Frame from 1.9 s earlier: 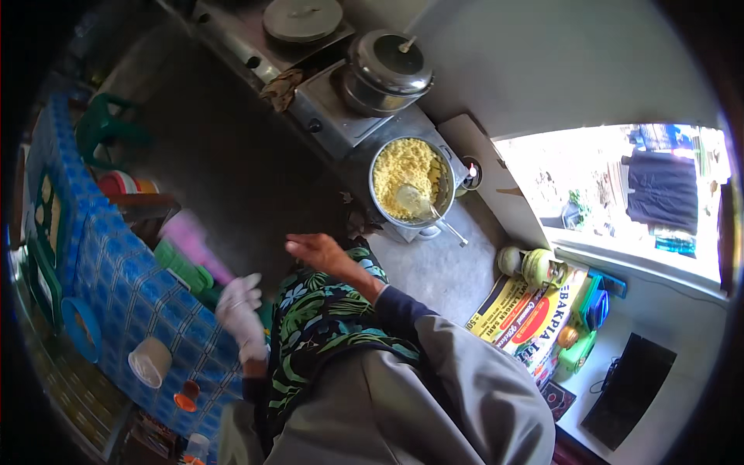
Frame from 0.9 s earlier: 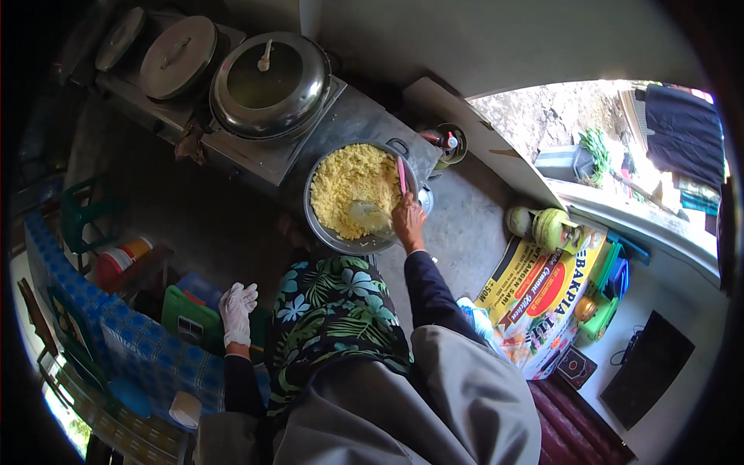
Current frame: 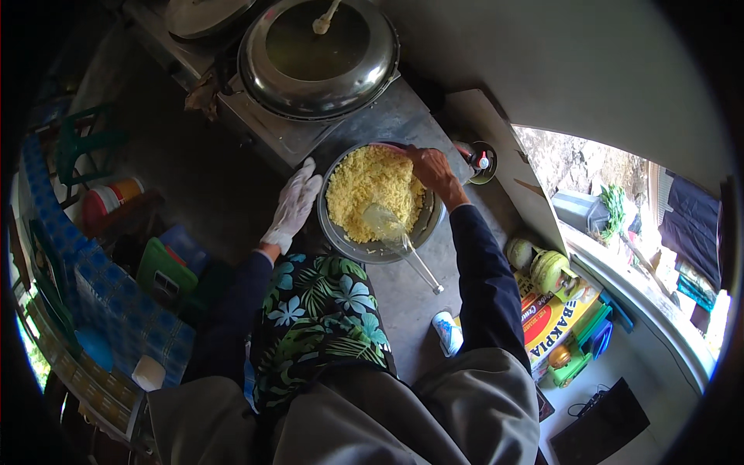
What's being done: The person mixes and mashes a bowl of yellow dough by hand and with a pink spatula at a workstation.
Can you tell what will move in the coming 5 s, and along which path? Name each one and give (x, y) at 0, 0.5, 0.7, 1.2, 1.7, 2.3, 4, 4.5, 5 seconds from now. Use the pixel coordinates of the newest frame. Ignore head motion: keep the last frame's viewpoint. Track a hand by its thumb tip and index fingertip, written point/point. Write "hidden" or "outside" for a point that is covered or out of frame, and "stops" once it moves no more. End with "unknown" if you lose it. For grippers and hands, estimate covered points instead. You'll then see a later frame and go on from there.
pink spatula: (401, 151) (383, 193) (402, 167) (353, 213) (356, 151) (419, 207) (393, 157) (365, 164) (347, 209)
left hand: (317, 180)/(313, 166) (336, 155)/(342, 146) (329, 149)/(343, 145) (325, 151)/(342, 147) (323, 155)/(340, 150) (325, 160)/(338, 152) (220, 259)/(239, 252) (236, 257)/(256, 247) (240, 270)/(259, 260)
right hand: (418, 160)/(413, 153) (403, 204)/(402, 199) (418, 180)/(415, 172) (368, 207)/(367, 203) (368, 155)/(369, 152) (429, 217)/(433, 212) (407, 166)/(395, 159) (376, 164)/(379, 163) (360, 216)/(362, 213)

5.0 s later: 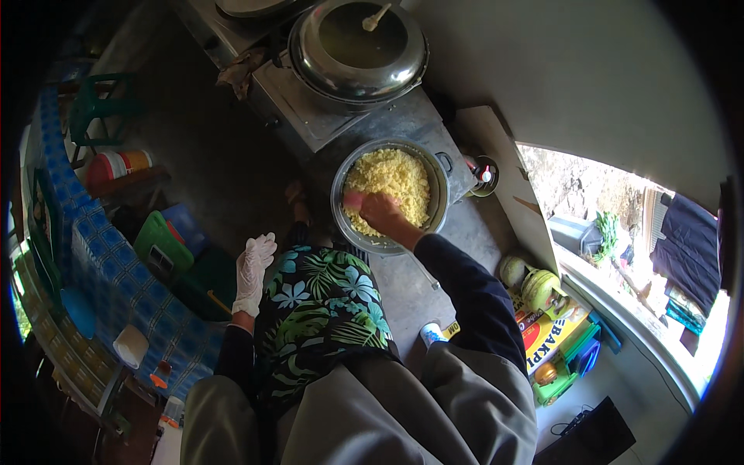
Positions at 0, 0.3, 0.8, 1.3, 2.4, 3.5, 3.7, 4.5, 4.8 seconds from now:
pink spatula: (357, 201) (361, 178) (375, 154) (426, 207) (415, 227) (393, 240) (396, 252) (383, 246) (386, 241)
plastic-wrapped metal ladle: (408, 239) (408, 239) (408, 239) (408, 239) (384, 230) (353, 221) (360, 225) (381, 241) (384, 239)
left hand: (249, 242)/(266, 237) (243, 238)/(260, 233) (244, 243)/(261, 238) (242, 239)/(258, 235) (381, 239)/(379, 244) (347, 231)/(340, 236) (352, 237)/(347, 243) (379, 269)/(383, 278) (377, 265)/(382, 276)
right hand: (369, 208)/(370, 206) (376, 176)/(373, 177) (391, 156)/(390, 155) (432, 212)/(435, 213) (408, 234)/(409, 237) (398, 243)/(398, 246) (398, 253)/(399, 256) (389, 249)/(386, 244) (394, 242)/(392, 241)

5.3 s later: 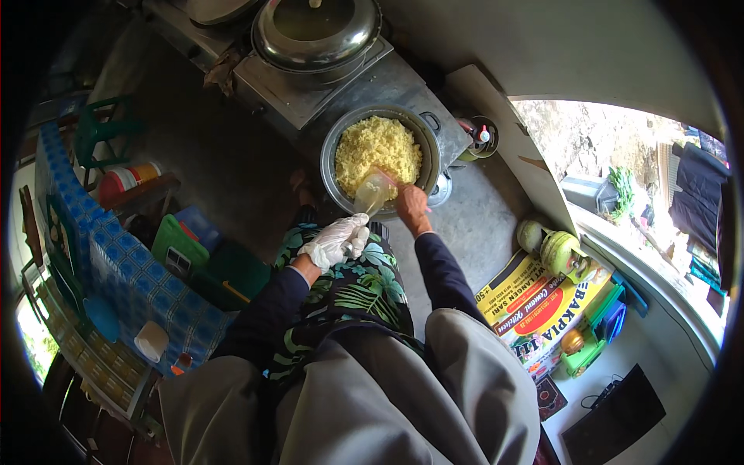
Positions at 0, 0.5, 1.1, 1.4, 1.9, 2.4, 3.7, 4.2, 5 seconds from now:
pink spatula: (389, 186) (385, 184) (408, 197) (329, 87) (289, 30) stops
plastic-wrapped metal ladle: (371, 201) (369, 206) (372, 200) (372, 195) (375, 198) (379, 201) (394, 176) (400, 155) (397, 143)
left hand: (365, 218)/(365, 225) (375, 227)/(372, 236) (372, 215)/(375, 219) (368, 214)/(375, 220) (369, 219)/(378, 221) (398, 208)/(401, 212) (420, 190)/(417, 194) (423, 160)/(427, 167) (420, 154)/(422, 157)
right hand: (401, 197)/(399, 193) (404, 200)/(400, 194) (416, 203)/(416, 200) (362, 113)/(342, 90) (363, 120)/(367, 98) (393, 251)/(403, 222) (413, 209)/(415, 186) (424, 170)/(422, 169) (418, 163)/(413, 158)

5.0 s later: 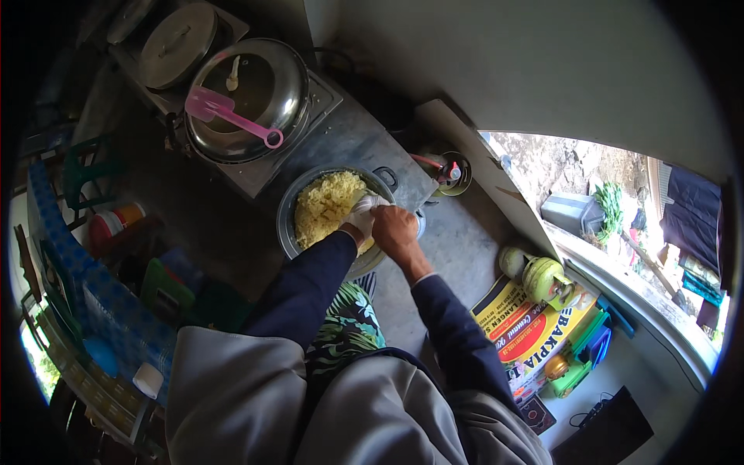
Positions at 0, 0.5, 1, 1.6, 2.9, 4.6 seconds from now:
plastic-wrapped metal ladle: (367, 195) (349, 187) (359, 201) (356, 195) (334, 189) (319, 201)
left hand: (390, 208)/(392, 211) (391, 199)/(393, 206) (386, 212)/(386, 216) (378, 210)/(379, 214) (364, 192)/(371, 199) (351, 199)/(355, 200)
right hand: (382, 225)/(378, 218) (385, 225)/(378, 215) (383, 238)/(379, 224) (367, 240)/(364, 218) (354, 217)/(356, 209) (344, 232)/(338, 217)

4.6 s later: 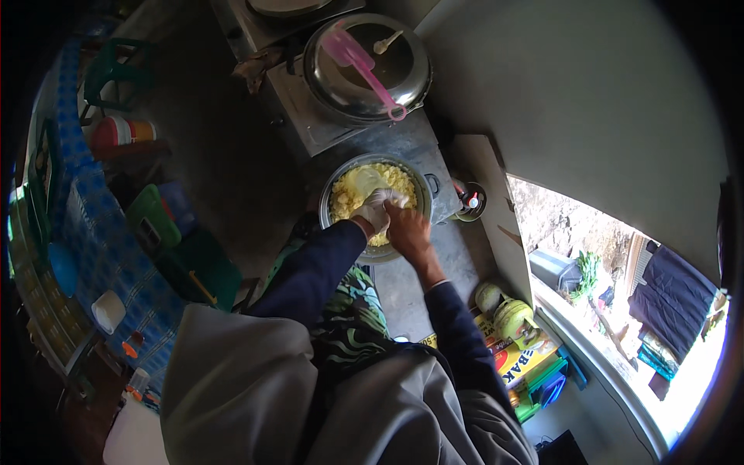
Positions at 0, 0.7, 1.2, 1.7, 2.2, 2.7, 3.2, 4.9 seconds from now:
plastic-wrapped metal ladle: (369, 185) (363, 196) (368, 193) (343, 186) (348, 202) (347, 219) (361, 211) (349, 216)
left hand: (394, 194)/(397, 196) (384, 197)/(389, 202) (379, 208)/(380, 212) (372, 201)/(375, 205) (367, 210)/(374, 216) (380, 227)/(381, 222) (384, 222)/(384, 229) (370, 226)/(374, 222)
right hand: (389, 220)/(387, 205) (372, 227)/(375, 213) (364, 230)/(372, 212) (359, 217)/(362, 208) (358, 232)/(361, 223) (370, 253)/(365, 236) (372, 250)/(370, 231) (362, 252)/(355, 232)

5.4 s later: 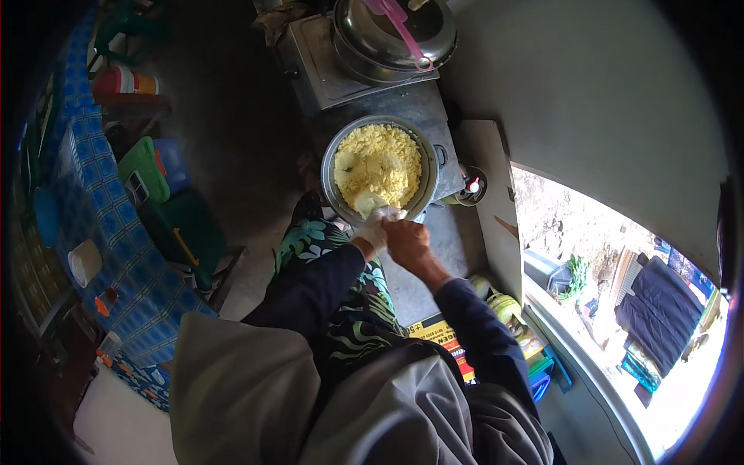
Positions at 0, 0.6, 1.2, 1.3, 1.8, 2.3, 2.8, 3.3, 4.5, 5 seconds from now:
plastic-wrapped metal ladle: (371, 206) (362, 201) (352, 178) (351, 175) (378, 208) (369, 202) (375, 195) (357, 181) (406, 217) (395, 208)
left hand: (395, 206)/(401, 207) (393, 211)/(397, 210) (373, 184)/(379, 186) (373, 182)/(376, 183) (399, 212)/(401, 212) (392, 222)/(393, 225) (384, 211)/(381, 219) (364, 194)/(364, 207) (403, 234)/(400, 239) (387, 227)/(383, 231)
right hand: (392, 234)/(390, 226) (382, 229)/(379, 220) (370, 218)/(368, 201) (364, 207)/(364, 196) (405, 232)/(396, 222) (388, 240)/(387, 222) (369, 241)/(379, 215) (353, 222)/(361, 204) (392, 238)/(392, 235) (377, 243)/(391, 232)

